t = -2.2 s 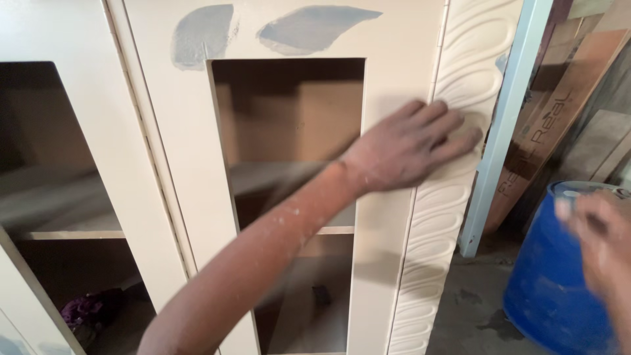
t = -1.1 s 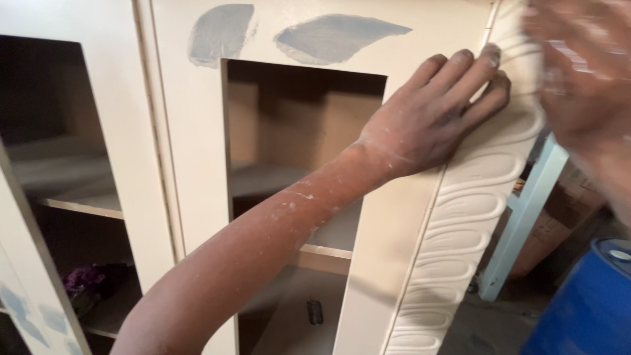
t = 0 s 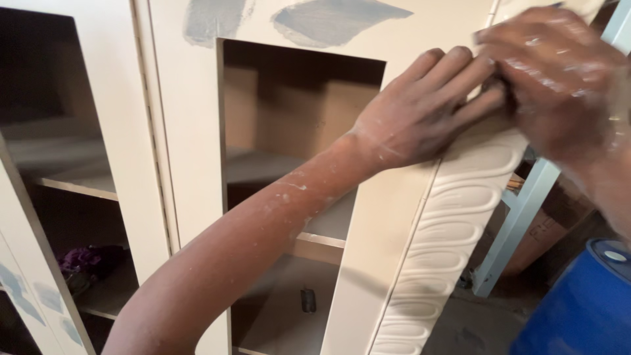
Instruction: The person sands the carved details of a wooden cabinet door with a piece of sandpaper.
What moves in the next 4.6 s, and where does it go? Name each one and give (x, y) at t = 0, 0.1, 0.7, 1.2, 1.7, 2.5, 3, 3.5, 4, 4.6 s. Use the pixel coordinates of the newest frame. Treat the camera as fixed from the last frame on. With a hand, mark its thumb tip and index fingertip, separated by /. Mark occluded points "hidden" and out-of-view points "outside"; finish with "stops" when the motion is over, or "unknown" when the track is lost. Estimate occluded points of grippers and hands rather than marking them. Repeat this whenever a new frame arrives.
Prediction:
small dark folded piece of sandpaper: hidden (483, 37) hidden hidden hidden hidden hidden (586, 63) hidden hidden
left hand: (465, 108)/(496, 80) (456, 112)/(489, 86) (458, 115)/(488, 102) (459, 115)/(501, 97) (469, 127)/(503, 101) (501, 209)/(533, 167) (505, 208)/(530, 166) (500, 216)/(530, 168) (499, 224)/(514, 183) (500, 231)/(518, 193)
right hand: (509, 54)/(493, 49) (513, 59)/(500, 52) (578, 56)/(553, 42) (543, 68)/(527, 50) (588, 69)/(573, 61) (606, 71)/(589, 60) (599, 62)/(586, 54) (581, 69)/(563, 52) (576, 79)/(546, 61) (514, 86)/(481, 75)

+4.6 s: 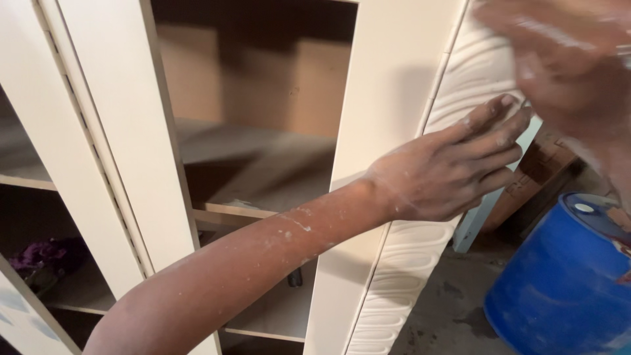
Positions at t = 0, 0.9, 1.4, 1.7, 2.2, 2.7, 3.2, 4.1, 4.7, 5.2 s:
small dark folded piece of sandpaper: hidden (527, 20) outside outside (515, 23) (532, 30) (551, 37) (558, 49) (554, 32) (533, 31)
left hand: (489, 203)/(509, 159) (483, 207)/(495, 180) (487, 203)/(507, 174) (482, 207)/(498, 179) (478, 211)/(511, 182) (478, 207)/(505, 179) (481, 206)/(512, 178) (479, 202)/(485, 179) (479, 198)/(486, 172) (496, 186)/(497, 161)
right hand: (515, 27)/(476, 13) (547, 44)/(517, 44) (453, 59)/(428, 50) (534, 30)/(502, 18) (540, 41)/(515, 32) (458, 64)/(443, 60) (545, 51)/(539, 33) (558, 81)/(556, 57) (537, 46)/(533, 37) (549, 58)/(540, 45)

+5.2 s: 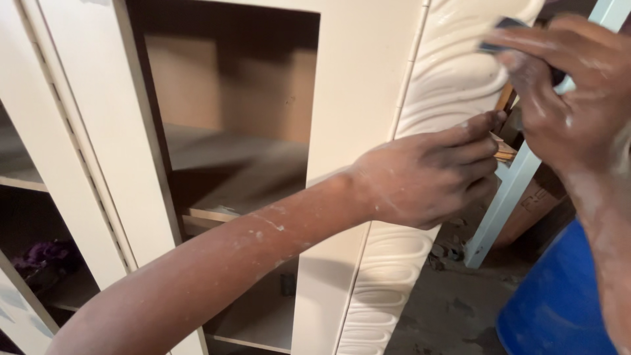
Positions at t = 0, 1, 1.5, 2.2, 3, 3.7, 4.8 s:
small dark folded piece of sandpaper: (503, 35) (545, 21) (529, 37) (586, 14) (492, 36) (489, 34) (509, 27)
right hand: (520, 62)/(512, 49) (561, 68)/(541, 40) (523, 59)/(503, 45) (534, 80)/(516, 59) (512, 57)/(495, 40) (513, 49)/(497, 38) (516, 69)/(513, 37)

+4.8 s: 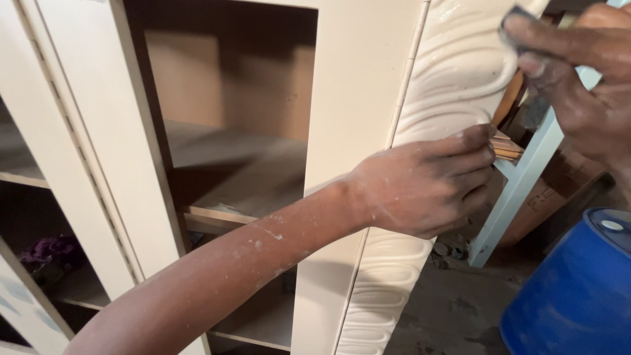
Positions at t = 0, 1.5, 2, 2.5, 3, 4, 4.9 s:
small dark folded piece of sandpaper: (516, 26) (533, 78) (520, 43) (506, 45) (530, 48) (450, 75) (504, 72)
left hand: (467, 208)/(476, 177) (473, 206)/(477, 176) (469, 206)/(459, 176) (465, 210)/(466, 178) (467, 213)/(470, 177) (458, 219)/(466, 188) (456, 222)/(452, 195)
right hand: (522, 69)/(520, 37) (539, 97)/(527, 75) (538, 69)/(514, 55) (558, 60)/(514, 44) (529, 70)/(494, 54) (462, 94)/(430, 79) (534, 97)/(507, 75)

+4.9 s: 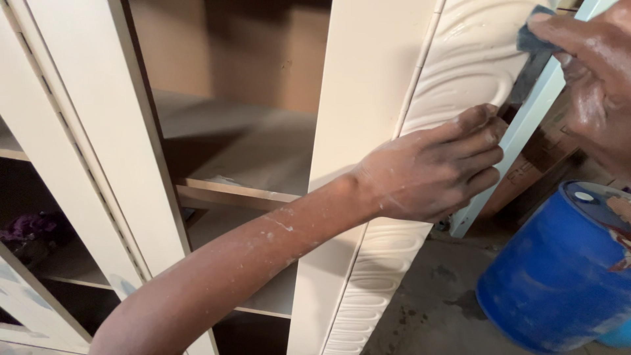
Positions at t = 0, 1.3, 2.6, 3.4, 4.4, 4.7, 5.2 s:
small dark folded piece of sandpaper: (535, 34) (423, 68) (517, 60) (408, 101) (431, 81) hidden hidden
left hand: (473, 190)/(470, 163) (472, 194)/(486, 168) (472, 207)/(479, 183) (420, 125)/(414, 79) (424, 87)/(426, 80) (449, 92)/(455, 72) (490, 74)/(485, 66)
right hand: (564, 61)/(539, 36) (469, 91)/(437, 78) (516, 82)/(495, 70) (548, 125)/(554, 104) (510, 94)/(519, 89) (508, 101)/(521, 84) (514, 106)/(531, 86)

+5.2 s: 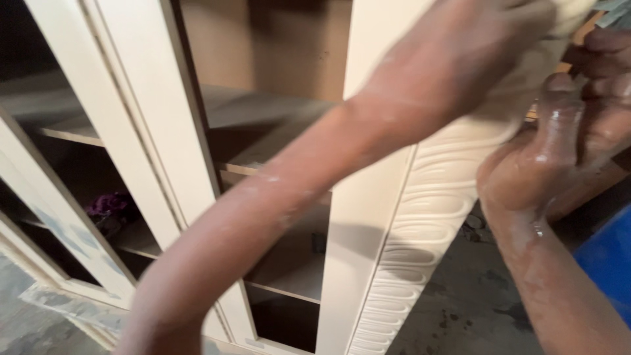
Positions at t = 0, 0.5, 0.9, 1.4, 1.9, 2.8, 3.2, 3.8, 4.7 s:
left hand: (521, 45)/(515, 36) (541, 47)/(540, 49) (547, 33)/(573, 27) (557, 49)/(573, 40) (574, 72)/(612, 57) (584, 127)/(581, 116) (573, 70)/(564, 60) (559, 106)/(570, 84) outside
right hand: (547, 80)/(571, 57) (553, 101)/(586, 86) (575, 93)/(572, 66) (576, 97)/(588, 70) (560, 115)/(610, 84) (551, 153)/(589, 125) (603, 176)/outside (556, 183)/(574, 162) outside

